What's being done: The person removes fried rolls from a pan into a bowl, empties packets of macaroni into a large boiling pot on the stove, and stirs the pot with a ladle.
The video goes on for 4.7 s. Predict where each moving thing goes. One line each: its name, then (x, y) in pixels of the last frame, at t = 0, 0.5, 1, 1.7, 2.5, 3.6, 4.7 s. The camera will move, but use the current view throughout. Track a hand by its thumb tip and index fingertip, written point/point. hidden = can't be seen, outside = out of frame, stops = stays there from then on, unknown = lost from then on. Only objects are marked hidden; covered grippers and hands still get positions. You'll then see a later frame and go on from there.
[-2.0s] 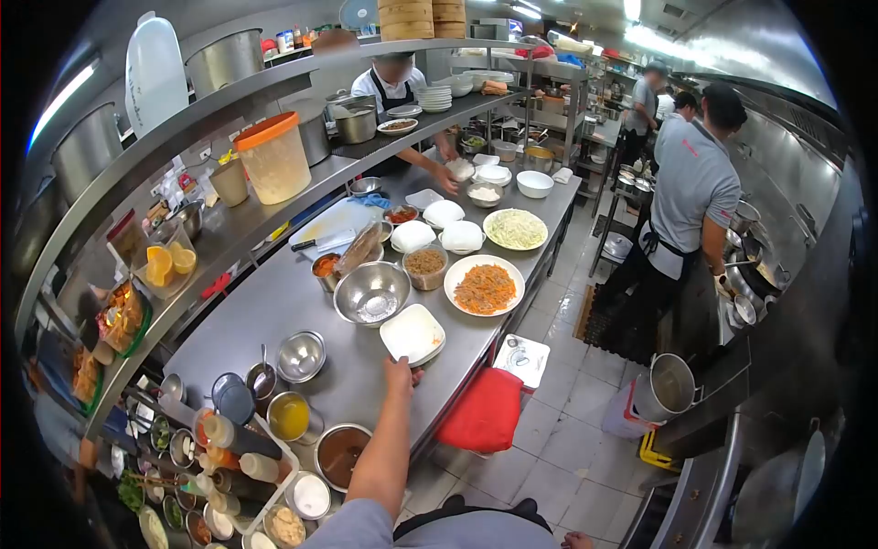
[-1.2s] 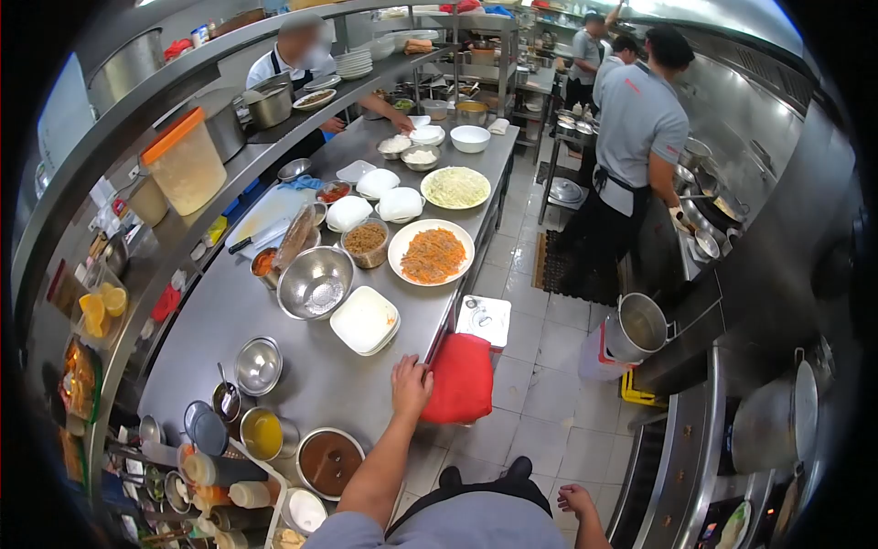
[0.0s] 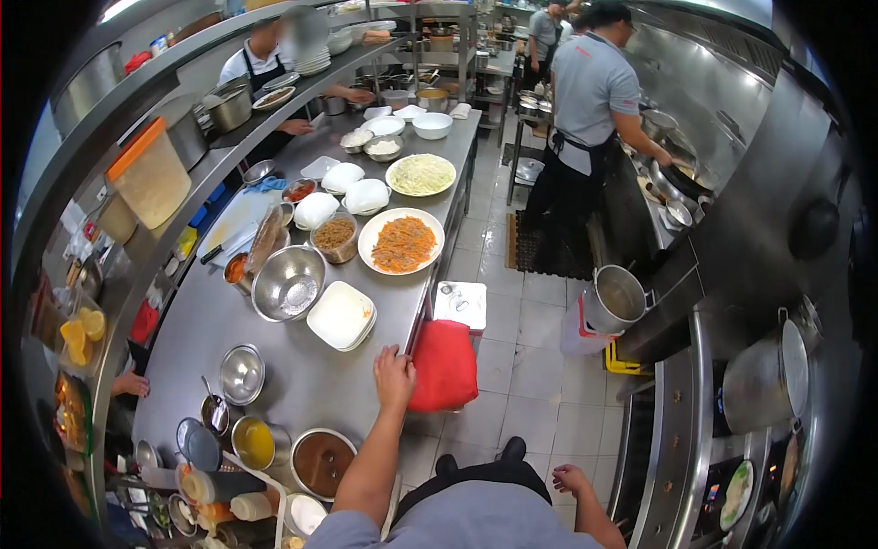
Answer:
left hand: (411, 362)/(409, 357) (411, 363)/(410, 358) (411, 372)/(410, 367) (413, 291)/(411, 290) (404, 226)/(402, 224) (723, 447)/(733, 442) (497, 474)/(487, 469)
right hand: (552, 471)/(553, 469) (557, 488)/(557, 485) (570, 530)/(569, 529) (571, 483)/(571, 482) (565, 490)/(565, 490) (543, 504)/(543, 504) outside

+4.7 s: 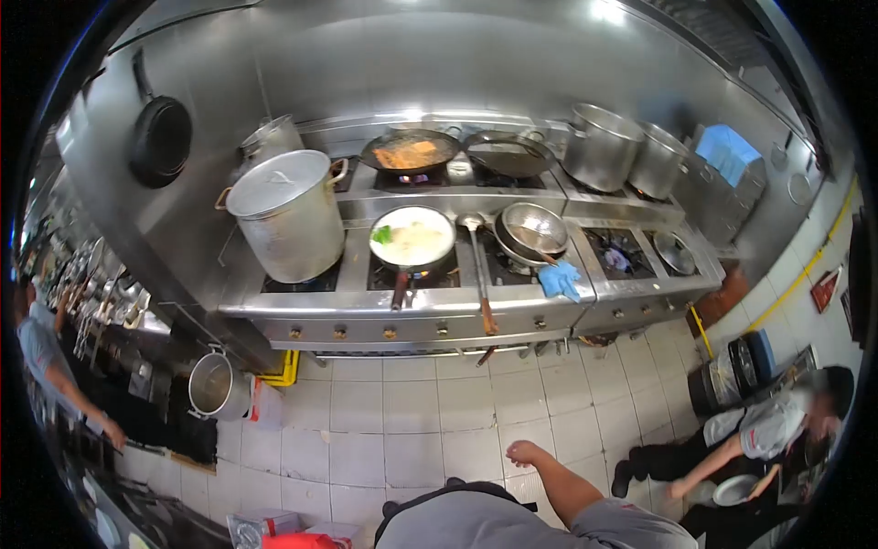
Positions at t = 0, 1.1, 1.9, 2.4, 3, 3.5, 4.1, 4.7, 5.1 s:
left hand: (381, 532)/(379, 538) (336, 508)/(331, 515) (321, 498)/(330, 505) (317, 521)/(318, 524) (306, 497)/(309, 496) outside unknown
right hand: (503, 452)/(505, 452) (469, 515)/(469, 516) (412, 476)/(417, 472) (434, 491)/(440, 488) (456, 473)/(459, 472) (391, 453)/(402, 453) (354, 474)/(354, 472) (399, 477)/(403, 473) unknown

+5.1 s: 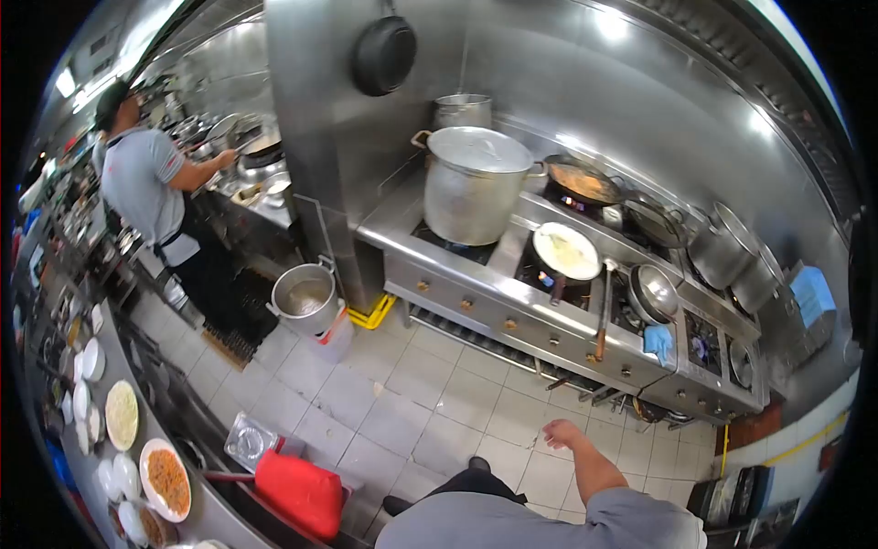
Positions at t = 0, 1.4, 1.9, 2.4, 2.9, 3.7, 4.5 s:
perforated steel bowl: hidden (437, 319) (483, 328) (510, 310) (540, 259) (622, 219) (657, 290)
mesh skimmer with wooden handle: (657, 290) (616, 185) (590, 182) (577, 180) (577, 179) (640, 187) (699, 274)
bunch of fried rolls: (573, 180) (573, 180) (573, 180) (568, 172) (570, 169) (638, 178) (661, 288)

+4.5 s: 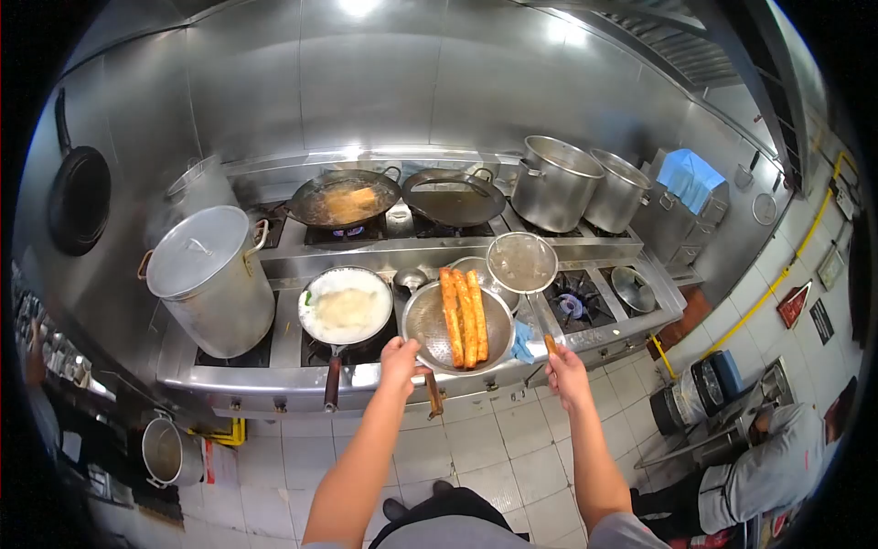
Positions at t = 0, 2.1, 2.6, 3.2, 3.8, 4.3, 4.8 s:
mesh skimmer with wooden handle: (521, 262) hidden hidden (482, 287) stops
long steel ladle with wooden handle: (412, 281) (412, 281) (412, 281) (412, 281) (412, 281) (412, 281) (422, 333)

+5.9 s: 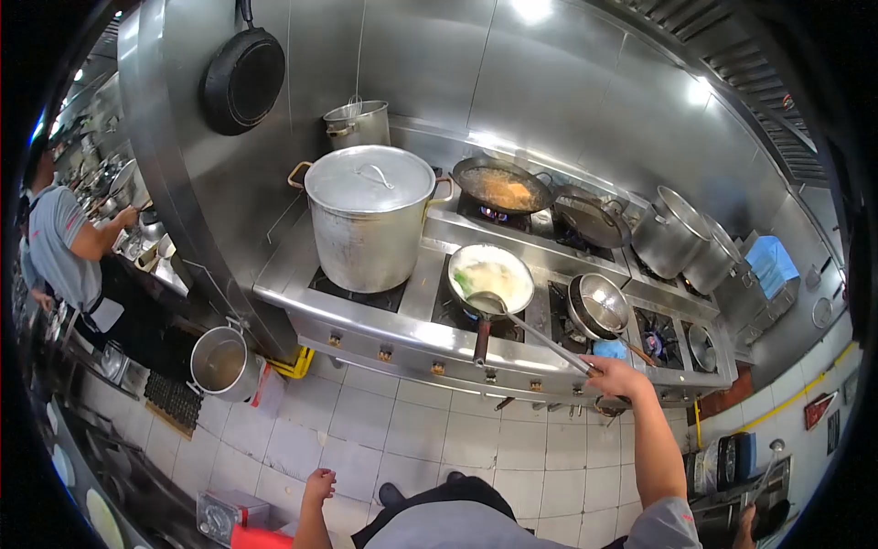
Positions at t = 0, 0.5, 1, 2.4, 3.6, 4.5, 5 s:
long steel ladle with wooden handle: (542, 339) (530, 334) (526, 323) (530, 320) (547, 326) (542, 344) (551, 334)
left hand: (333, 470)/(331, 470) (352, 527)/(349, 523) (351, 499)/(350, 499) (366, 508)/(366, 508) (366, 504)/(365, 504) (422, 383)/(419, 384) (427, 365)/(426, 369)
right hand: (589, 382)/(583, 353) (568, 375)/(562, 346) (551, 373)/(553, 345) (552, 343)/(552, 344) (553, 381)/(558, 355) (554, 400)/(551, 387) (569, 400)/(567, 388)

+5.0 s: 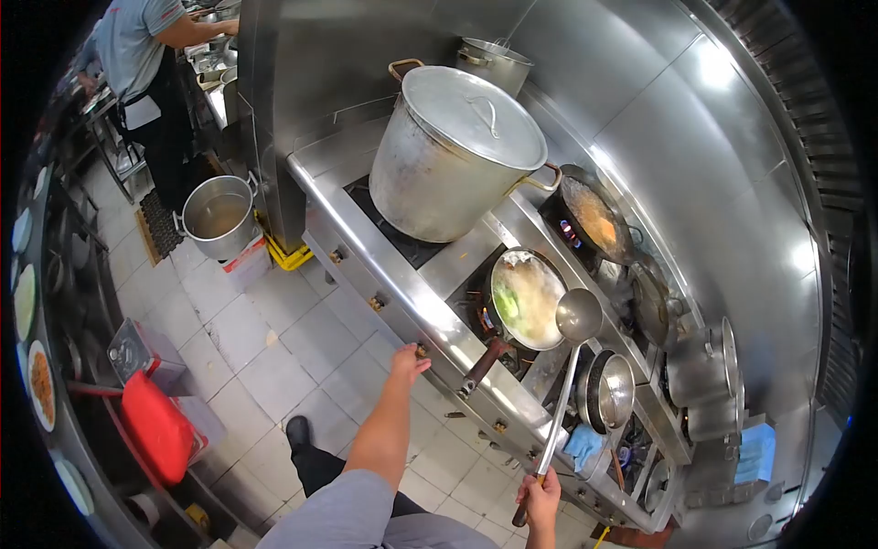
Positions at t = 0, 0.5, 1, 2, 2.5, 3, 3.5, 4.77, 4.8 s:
long steel ladle with wooden handle: (562, 404) (558, 403) (561, 399) (557, 383) (552, 387) (550, 390) (550, 390) hidden hidden
left hand: (412, 340)/(409, 343) (419, 346)/(414, 340) (419, 345)/(415, 339) (421, 345)/(418, 339) (423, 346)/(418, 340) (424, 349)/(417, 341) (295, 447)/(295, 443) (221, 462)/(221, 459) (220, 461)/(221, 457)
right hand: (528, 475)/(534, 461) (527, 474)/(532, 460) (531, 468)/(536, 455) (529, 425)/(555, 404) (525, 427)/(553, 408) (540, 445)/(567, 431) (599, 351)/(604, 336) (490, 108)/(498, 106) (491, 107)/(498, 104)

